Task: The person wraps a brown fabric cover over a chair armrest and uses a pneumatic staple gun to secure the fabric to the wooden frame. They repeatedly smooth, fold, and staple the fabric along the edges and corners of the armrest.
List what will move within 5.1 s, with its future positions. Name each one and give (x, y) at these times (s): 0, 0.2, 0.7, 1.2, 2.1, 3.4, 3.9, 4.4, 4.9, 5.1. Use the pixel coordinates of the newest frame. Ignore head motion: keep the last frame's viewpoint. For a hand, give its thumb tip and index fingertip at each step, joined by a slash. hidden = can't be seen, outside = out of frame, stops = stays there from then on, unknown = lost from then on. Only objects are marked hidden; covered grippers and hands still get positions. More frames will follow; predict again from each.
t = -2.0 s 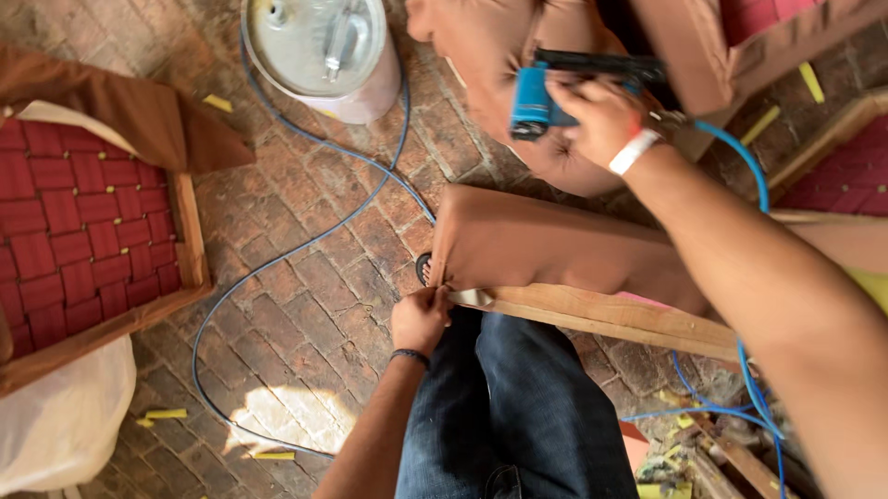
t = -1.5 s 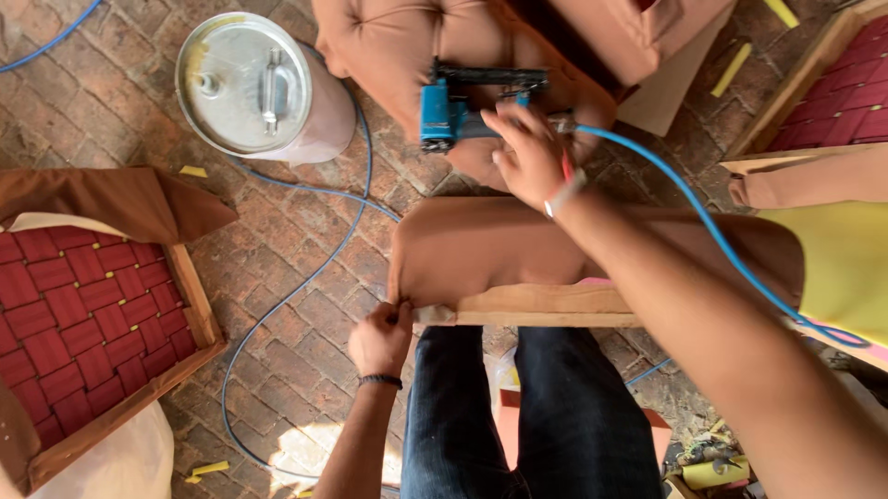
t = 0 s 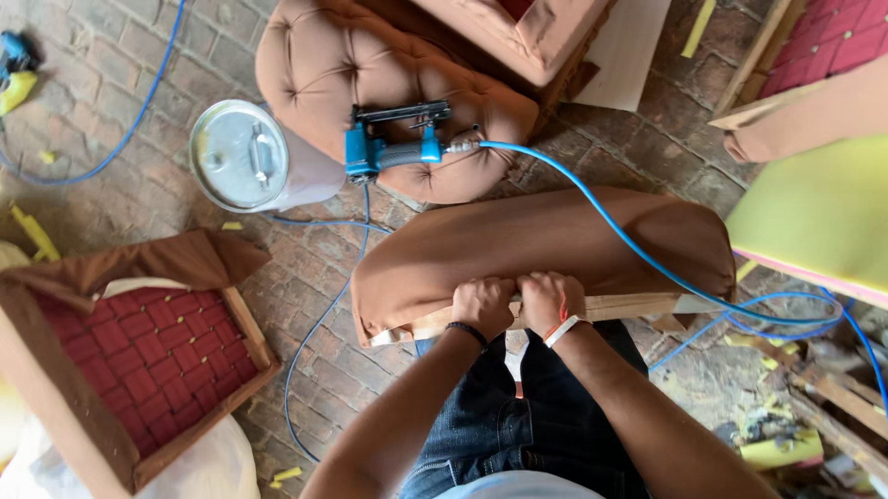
blue pneumatic staple gun: (394, 147) (394, 147) (394, 147) (394, 147) (394, 147) (558, 341) (551, 349) (599, 361) outside (860, 297)
wooden armrest with smooth brown fabric cover: (544, 258) (545, 251) (555, 254) (555, 256) (559, 252) (553, 271) (554, 271) (556, 278) (542, 286) (532, 286)
left hand: (505, 297)/(503, 290) (498, 282)/(503, 275) (530, 240)/(539, 219) (532, 254)/(535, 220) (528, 306)/(519, 264) (530, 321)/(530, 266) (526, 332)/(526, 270) (523, 330)/(520, 269) (519, 337)/(515, 273) (514, 332)/(510, 272)
right hand: (525, 293)/(521, 290) (521, 286)/(525, 287) (530, 298)/(528, 300) (527, 306)/(526, 308) (500, 233)/(501, 220) (544, 379)/(556, 356) (534, 381)/(550, 357) (572, 387)/(582, 382) (852, 321)/outside (807, 325)/(884, 308)

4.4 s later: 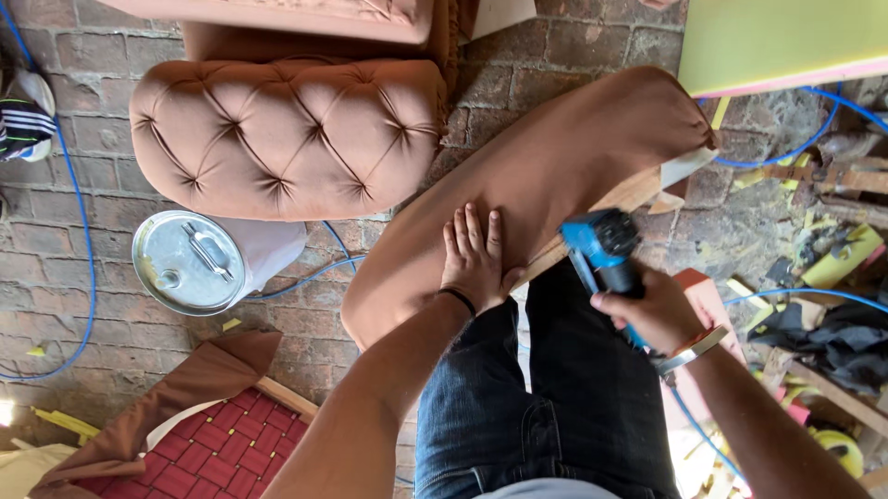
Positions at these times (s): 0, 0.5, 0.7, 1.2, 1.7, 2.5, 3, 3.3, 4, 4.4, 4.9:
blue pneumatic staple gun: (608, 258) (885, 17) (833, 50) (672, 280) (629, 369) stops
wooden armrest with smooth brown fabric cover: (527, 201) (517, 216) (509, 221) (512, 237) (508, 232) (528, 225) (521, 212) (521, 204) (499, 200) stops
left hand: (523, 269)/(489, 212) (522, 277)/(483, 218) (516, 274)/(479, 219) (505, 279)/(473, 225) (493, 279)/(462, 224) (508, 264)/(477, 212) (537, 261)/(513, 207) (542, 214)/(542, 200) (532, 193)/(534, 189) (532, 172)/(528, 179) (568, 194)/(538, 181)
right hand: (594, 297)/(602, 287) (843, 78)/outside (799, 107)/(871, 44) (649, 319)/(682, 290) (607, 379)/(633, 370) (589, 223)/(584, 211) (578, 208)/(571, 198) (588, 198)/(583, 189) (580, 197)/(566, 170) (570, 179)/(559, 159) (577, 182)/(567, 162)

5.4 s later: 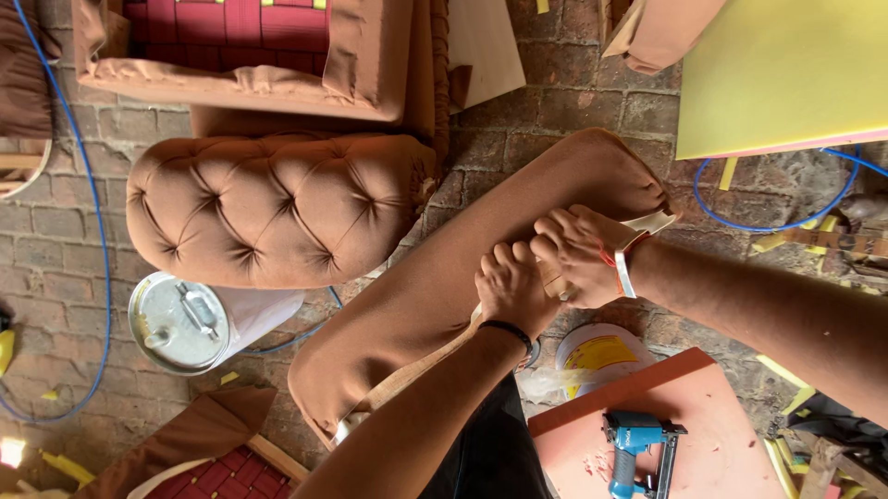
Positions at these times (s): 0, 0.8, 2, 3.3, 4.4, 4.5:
blue pneumatic staple gun: (638, 449) (638, 449) (657, 484) (651, 295) (617, 316) (617, 318)
wooden armrest with smooth brown fabric cover: (465, 277) (493, 279) (490, 313) (490, 311) (496, 328) (493, 327)
left hand: (551, 296)/(519, 267) (446, 270)/(438, 243) (585, 279)/(612, 240) (596, 292)/(619, 246) (577, 289)/(591, 221) (547, 256)/(549, 205)
right hand: (568, 298)/(552, 245) (579, 298)/(566, 265) (619, 404)/(640, 402) (645, 330)/(652, 329) (607, 364)/(615, 356) (608, 363)/(616, 357)

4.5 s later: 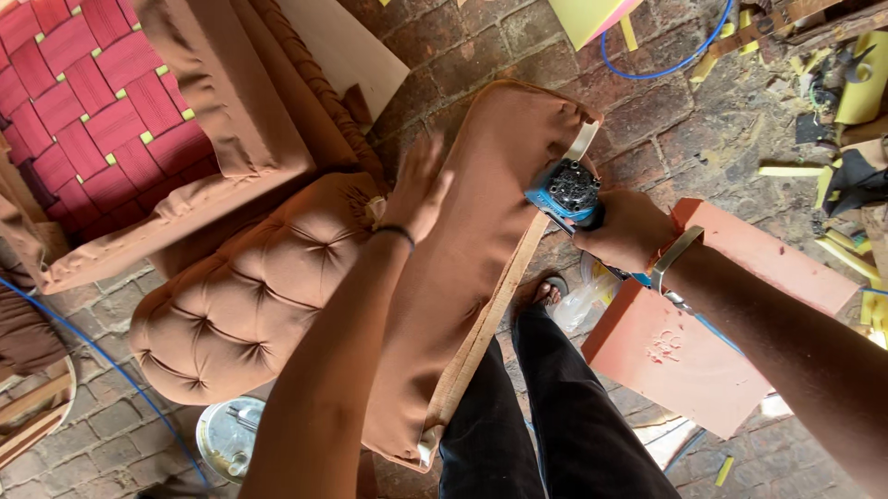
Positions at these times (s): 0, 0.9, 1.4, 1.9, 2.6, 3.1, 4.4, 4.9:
blue pneumatic staple gun: (570, 198) (519, 254) (495, 288) (504, 127) (449, 137) (419, 192) stops
wooden armrest with smooth brown fabric cover: (469, 270) (475, 255) (464, 252) (454, 250) (416, 244) (415, 236) (426, 234) (428, 234)
left hand: (472, 182)/(453, 140) (512, 259)/(483, 206) (493, 322)/(445, 277) (496, 308)/(448, 264) (400, 366)/(376, 347) (386, 349)/(388, 345) (338, 335)/(339, 319) (422, 356)/(399, 314)
right hand: (579, 239)/(585, 230) (540, 285)/(550, 275) (524, 304)/(531, 293) (525, 147)/(504, 100) (488, 139)/(467, 94) (402, 321)/(386, 326) (438, 340)/(434, 341) (442, 348)/(430, 349)

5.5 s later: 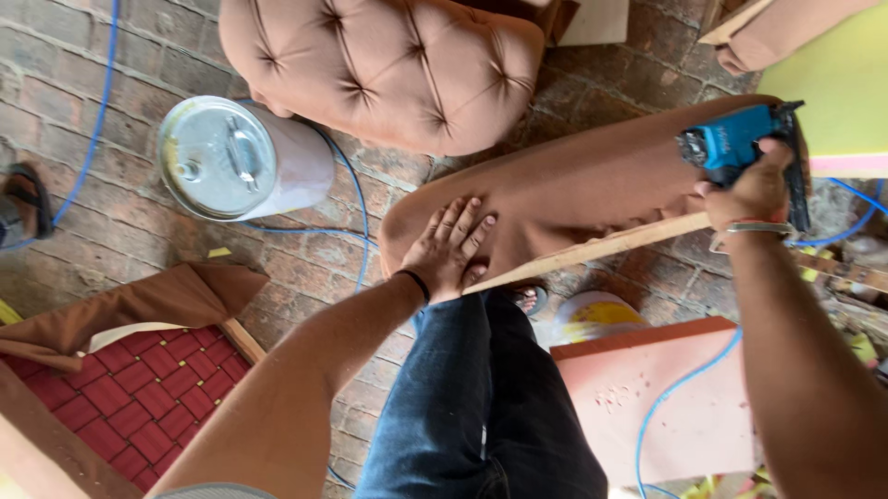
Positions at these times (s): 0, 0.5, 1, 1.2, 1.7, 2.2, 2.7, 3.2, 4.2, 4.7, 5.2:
blue pneumatic staple gun: (742, 155) (510, 289) (484, 295) (460, 301) (422, 303) (680, 187) (730, 185) stops
wooden armrest with smooth brown fabric cover: (590, 191) (595, 191) (591, 190) (587, 189) (582, 191) (598, 199) (613, 196) (618, 196) (599, 198) (601, 193) (603, 206)
left hand: (484, 268)/(488, 216) (488, 279)/(491, 216) (464, 301)/(445, 239) (434, 322)/(425, 262) (339, 297)/(331, 265) (454, 202)/(445, 180) (504, 166)/(497, 163) (510, 162)/(505, 161) (505, 240)/(496, 246) (494, 231)/(498, 230) (538, 228)/(556, 187)
right hand: (692, 187)/(755, 137) (519, 305)/(524, 294) (499, 306)/(504, 296) (482, 311)/(482, 298) (451, 310)/(455, 297) (660, 225)/(712, 171) (577, 257)/(586, 220) (534, 259)/(519, 250) (523, 247)/(523, 238) (515, 271)/(513, 253) (512, 276)/(514, 269)

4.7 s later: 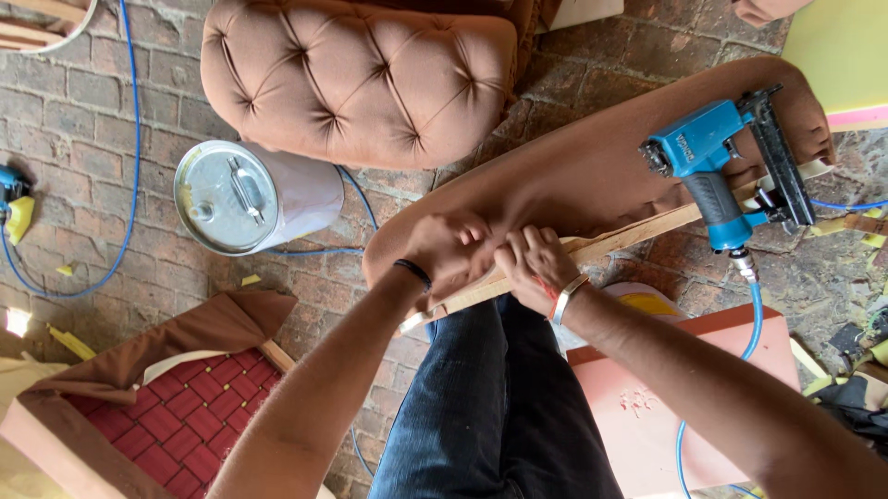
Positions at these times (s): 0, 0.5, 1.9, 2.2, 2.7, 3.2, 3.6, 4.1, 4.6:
blue pneumatic staple gun: (721, 164) (721, 164) (556, 295) (536, 300) (492, 302) (665, 277) (865, 300) outside outside
wooden armrest with smooth brown fabric cover: (590, 183) (595, 196) (593, 189) (587, 183) (580, 184) (577, 208) (572, 208) (570, 203) (592, 179)
left hand: (485, 236)/(489, 234) (529, 228)/(544, 181) (530, 283)/(515, 217) (494, 288)/(471, 225) (433, 257)/(427, 220) (448, 269)/(428, 231) (471, 264)/(432, 221) (615, 176)/(572, 142) (603, 149)/(560, 125)
right hand: (513, 274)/(509, 256) (513, 279)/(513, 271) (554, 318)/(564, 304) (538, 320)/(544, 306) (506, 322)/(509, 301) (654, 307)/(666, 284) (867, 329)/(856, 253) outside outside

